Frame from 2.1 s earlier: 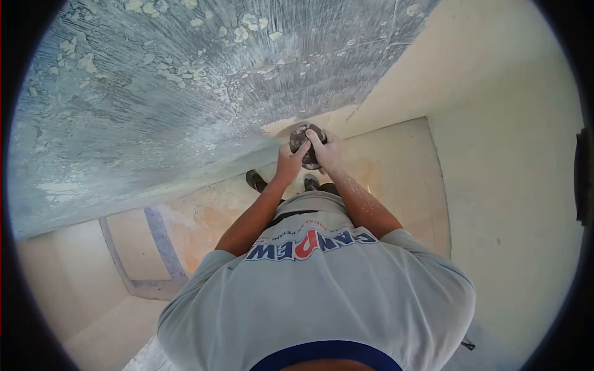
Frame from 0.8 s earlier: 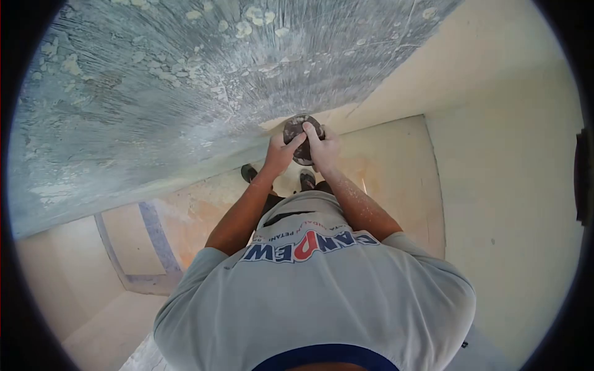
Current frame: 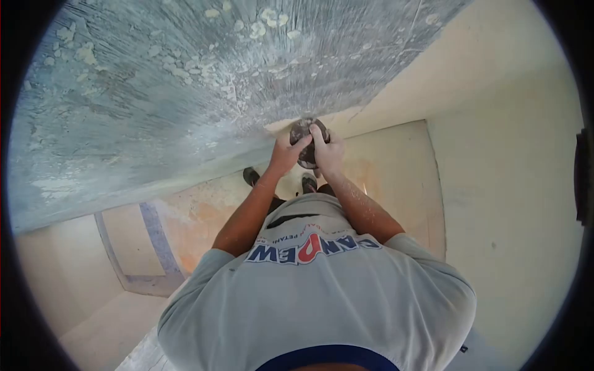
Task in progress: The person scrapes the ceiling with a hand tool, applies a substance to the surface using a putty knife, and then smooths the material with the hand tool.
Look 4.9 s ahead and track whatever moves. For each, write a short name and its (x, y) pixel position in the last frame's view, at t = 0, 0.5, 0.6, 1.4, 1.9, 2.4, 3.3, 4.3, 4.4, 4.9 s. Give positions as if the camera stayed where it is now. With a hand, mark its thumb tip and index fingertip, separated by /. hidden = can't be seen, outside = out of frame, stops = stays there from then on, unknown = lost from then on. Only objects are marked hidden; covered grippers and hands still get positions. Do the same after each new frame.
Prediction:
left hand: (310, 135)/(311, 130) (309, 146)/(310, 145) (306, 142)/(307, 141) (305, 146)/(305, 145) (302, 145)/(301, 145) (303, 138)/(302, 136) (301, 141)/(299, 138) (301, 145)/(298, 144) (300, 141)/(298, 139) (301, 148)/(299, 147)

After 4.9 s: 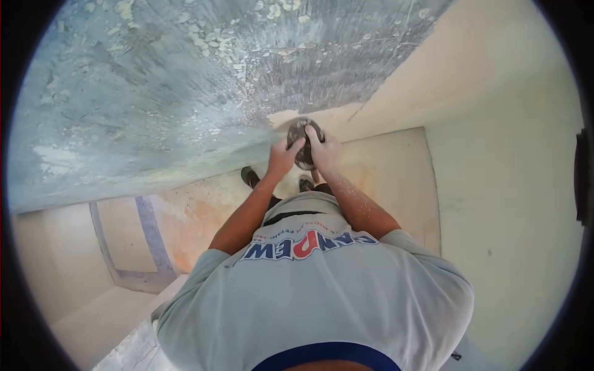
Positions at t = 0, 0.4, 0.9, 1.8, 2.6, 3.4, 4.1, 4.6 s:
oval metal trowel with wooden handle: (305, 143) (301, 138) (304, 142) (306, 141) (314, 126) (317, 169) (286, 242) (290, 194)
left hand: (301, 140)/(299, 141) (299, 135)/(296, 135) (300, 141)/(298, 140) (304, 139)/(302, 139) (312, 125)/(308, 124) (306, 161)/(312, 161) (269, 217)/(279, 211) (290, 189)/(269, 179)
right hand: (309, 127)/(313, 136) (305, 121)/(309, 131) (306, 126)/(311, 135) (312, 124)/(315, 132) (323, 109)/(318, 120) (328, 184)/(326, 184) (313, 258)/(308, 243) (338, 211)/(326, 202)

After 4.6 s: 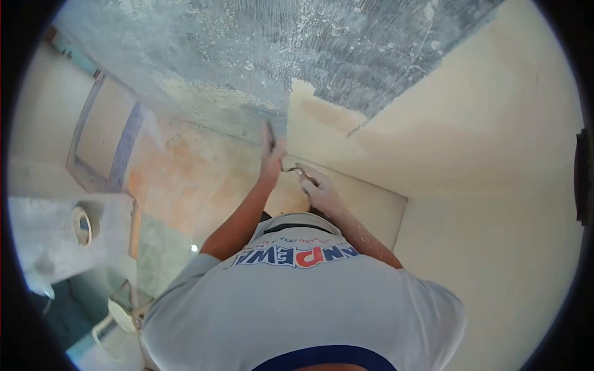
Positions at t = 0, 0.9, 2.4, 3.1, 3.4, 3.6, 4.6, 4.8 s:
oval metal trowel with wooden handle: (272, 142) (324, 116) (315, 113) (311, 111) (305, 109) (327, 118) (318, 129) (303, 121)
left hand: (275, 135)/(263, 124) (334, 123)/(315, 99) (325, 123)/(307, 99) (320, 119)/(301, 95) (317, 116)/(296, 93) (332, 127)/(314, 101) (316, 118)/(317, 121) (304, 107)/(305, 112)
right hand: (302, 180)/(296, 170) (349, 147)/(342, 140) (344, 143)/(338, 136) (338, 144)/(333, 138) (338, 141)/(333, 136) (352, 150)/(345, 144) (329, 128)/(322, 127) (313, 114)/(307, 118)

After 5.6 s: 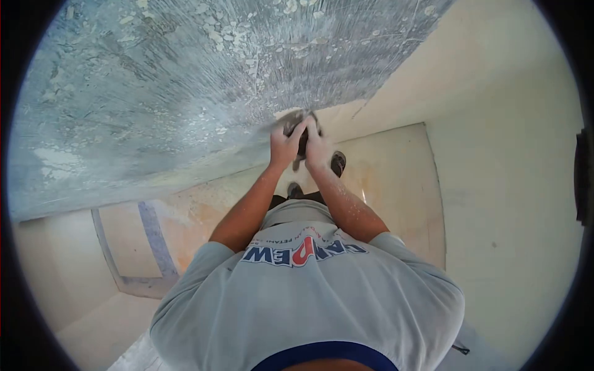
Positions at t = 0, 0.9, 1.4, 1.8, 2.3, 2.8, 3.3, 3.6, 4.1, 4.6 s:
oval metal trowel with wooden handle: (303, 137) (305, 137) (310, 144) (306, 136) (309, 142) (305, 136) (307, 138) (311, 147) (302, 148) (308, 143)
left hand: (304, 124)/(302, 126) (305, 121)/(306, 122) (309, 130)/(310, 131) (305, 121)/(306, 119) (308, 131)/(308, 127) (306, 123)/(305, 121) (303, 119)/(302, 117) (308, 139)/(310, 139) (297, 136)/(302, 139) (303, 131)/(306, 133)
right hand: (310, 120)/(307, 125) (313, 121)/(311, 126) (317, 126)/(317, 131) (314, 119)/(315, 124) (316, 125)/(314, 130) (312, 121)/(315, 127) (314, 119)/(316, 128) (316, 133)/(317, 138) (303, 132)/(302, 136) (309, 126)/(310, 131)

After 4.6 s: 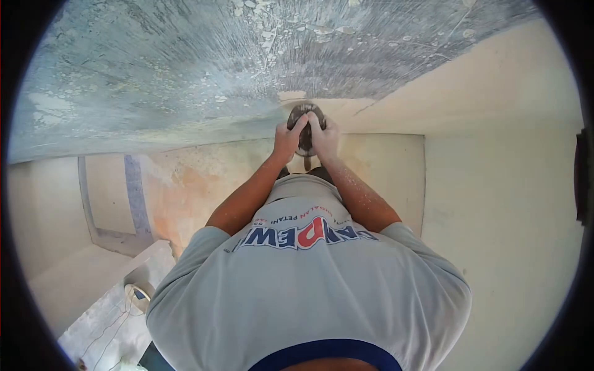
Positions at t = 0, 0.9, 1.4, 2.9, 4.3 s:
right hand: (311, 113)/(311, 118) (308, 115)/(306, 118) (309, 110)/(306, 116) (308, 128)/(306, 117) (314, 127)/(312, 125)

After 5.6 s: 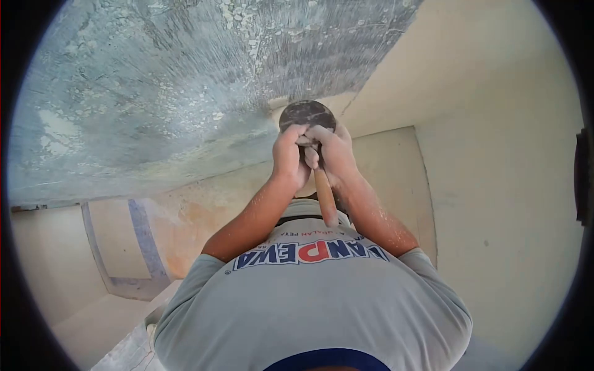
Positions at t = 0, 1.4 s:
oval metal trowel with wooden handle: (307, 124) (292, 119)
left hand: (301, 124)/(313, 127) (284, 110)/(292, 115)
right hand: (309, 131)/(308, 126) (289, 122)/(293, 120)

